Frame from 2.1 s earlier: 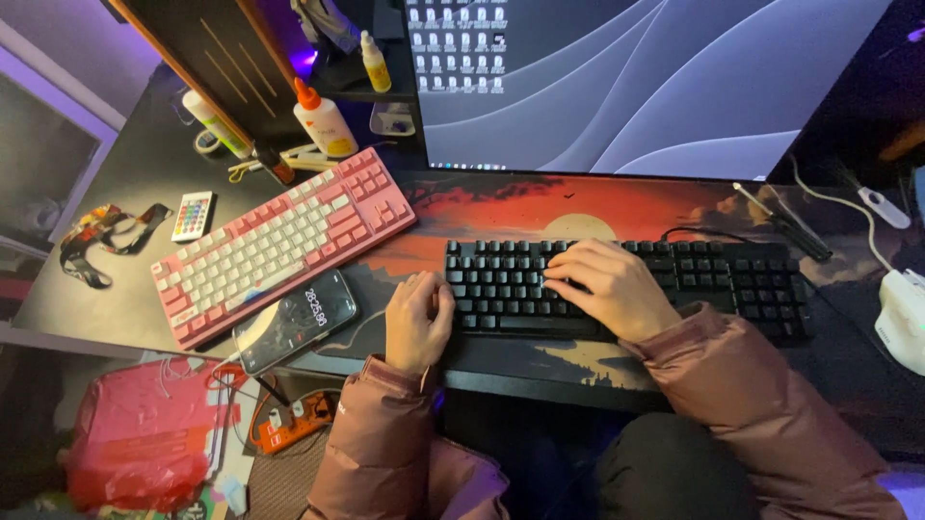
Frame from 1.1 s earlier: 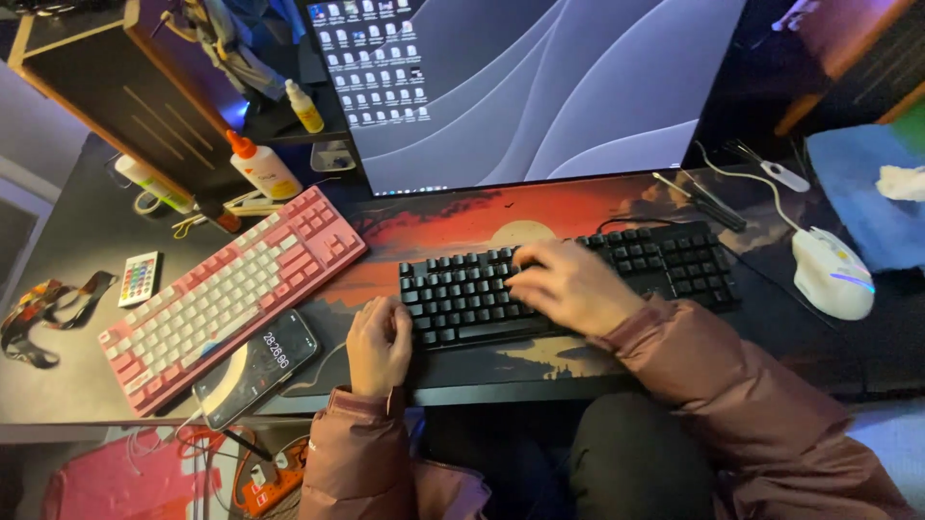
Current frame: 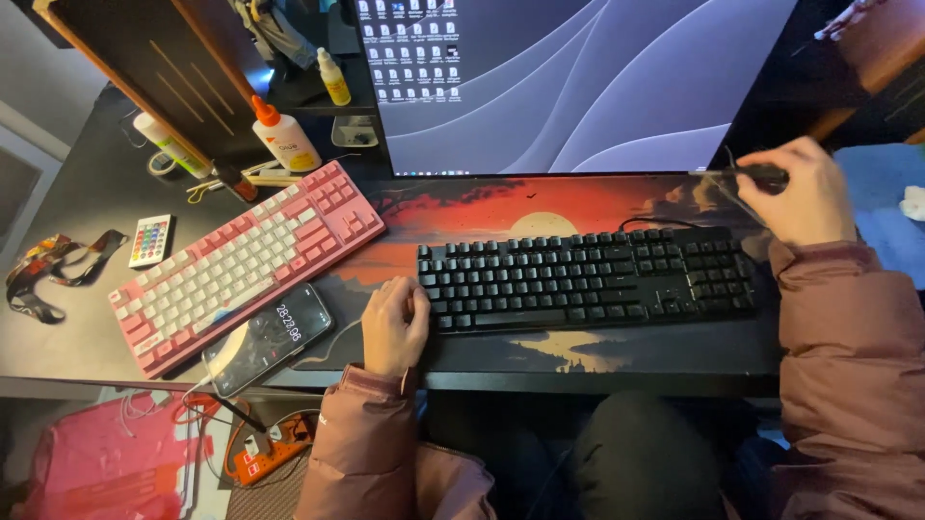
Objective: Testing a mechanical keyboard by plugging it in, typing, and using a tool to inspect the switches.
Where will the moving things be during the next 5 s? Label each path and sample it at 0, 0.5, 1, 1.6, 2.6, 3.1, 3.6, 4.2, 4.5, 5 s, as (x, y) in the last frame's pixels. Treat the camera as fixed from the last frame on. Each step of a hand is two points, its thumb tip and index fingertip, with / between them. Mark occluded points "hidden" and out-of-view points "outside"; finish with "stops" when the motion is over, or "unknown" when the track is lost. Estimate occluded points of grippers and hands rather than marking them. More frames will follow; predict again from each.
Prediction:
black-handled screwdriver: (754, 175) (589, 173) (502, 185) (499, 167) (438, 207) (441, 206) (435, 213) (420, 206) (424, 213) (415, 217)
left hand: (416, 291)/(418, 306) (420, 288)/(422, 305) (418, 289)/(420, 306) (418, 290)/(420, 307) (418, 291)/(422, 305) (419, 290)/(421, 305) (420, 288)/(419, 301) (427, 240)/(419, 224) (435, 242)/(416, 230) (421, 233)/(419, 221)
right hand: (744, 175)/(741, 161) (594, 148)/(595, 160) (516, 206)/(502, 208) (500, 196)/(483, 199) (422, 211)/(430, 208) (424, 211)/(433, 208) (420, 232)/(433, 223) (422, 209)/(393, 183) (406, 228)/(385, 177) (421, 210)/(388, 189)

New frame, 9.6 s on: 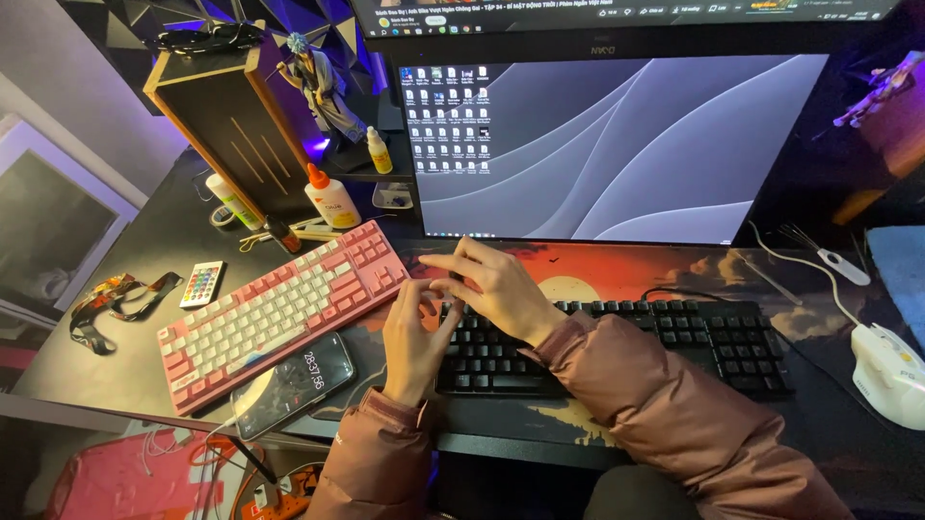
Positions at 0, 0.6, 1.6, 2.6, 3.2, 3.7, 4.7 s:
left hand: (461, 297)/(442, 291) (460, 299)/(439, 287) (458, 299)/(435, 291) (455, 297)/(437, 293) (458, 295)/(441, 292) (452, 294)/(440, 294) (428, 303)/(440, 296)
right hand: (438, 283)/(425, 258) (443, 283)/(416, 233) (433, 288)/(423, 231) (445, 283)/(420, 234) (441, 283)/(425, 232) (440, 282)/(425, 229) (439, 283)/(420, 243)

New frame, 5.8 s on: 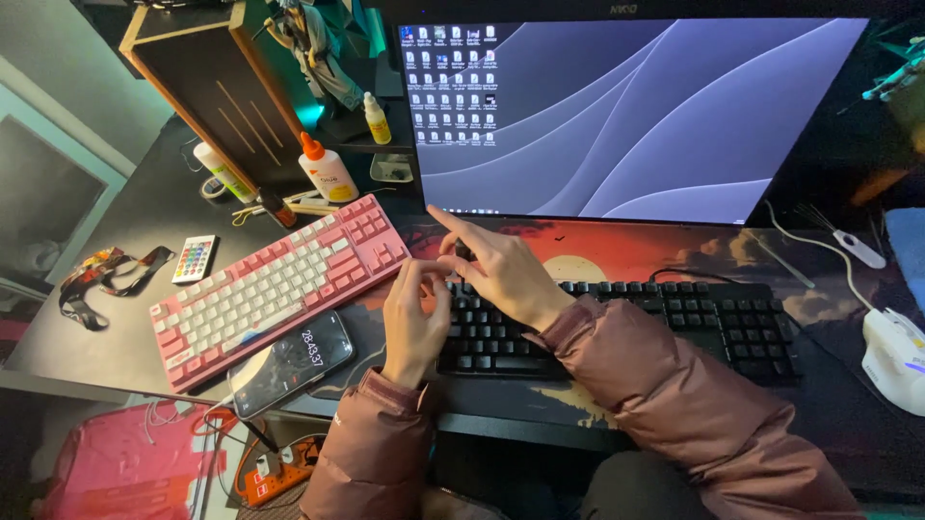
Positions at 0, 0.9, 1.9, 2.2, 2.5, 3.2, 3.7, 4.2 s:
left hand: (438, 279)/(449, 277) (454, 276)/(440, 265) stops
right hand: (442, 259)/(431, 205) (436, 275)/(430, 251) (438, 261)/(427, 252) (433, 273)/(433, 248) (442, 256)/(426, 237) (437, 263)/(437, 241) (438, 260)/(430, 242) (441, 258)/(427, 247)

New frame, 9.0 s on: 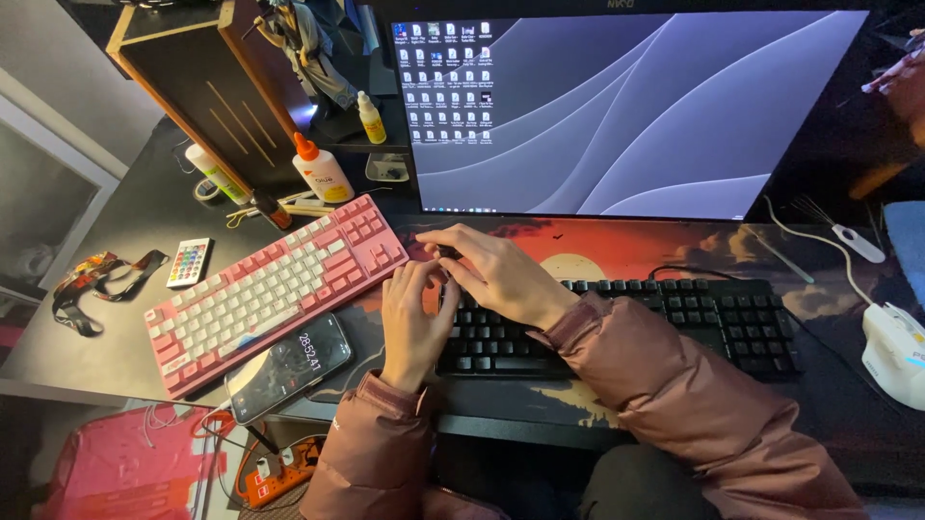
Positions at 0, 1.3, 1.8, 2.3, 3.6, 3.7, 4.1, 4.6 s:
right hand: (445, 263)/(419, 238) (433, 262)/(432, 247) (435, 262)/(435, 248) (435, 263)/(430, 235) (445, 254)/(433, 249) (441, 261)/(440, 247) (440, 264)/(441, 246) (439, 258)/(428, 239)

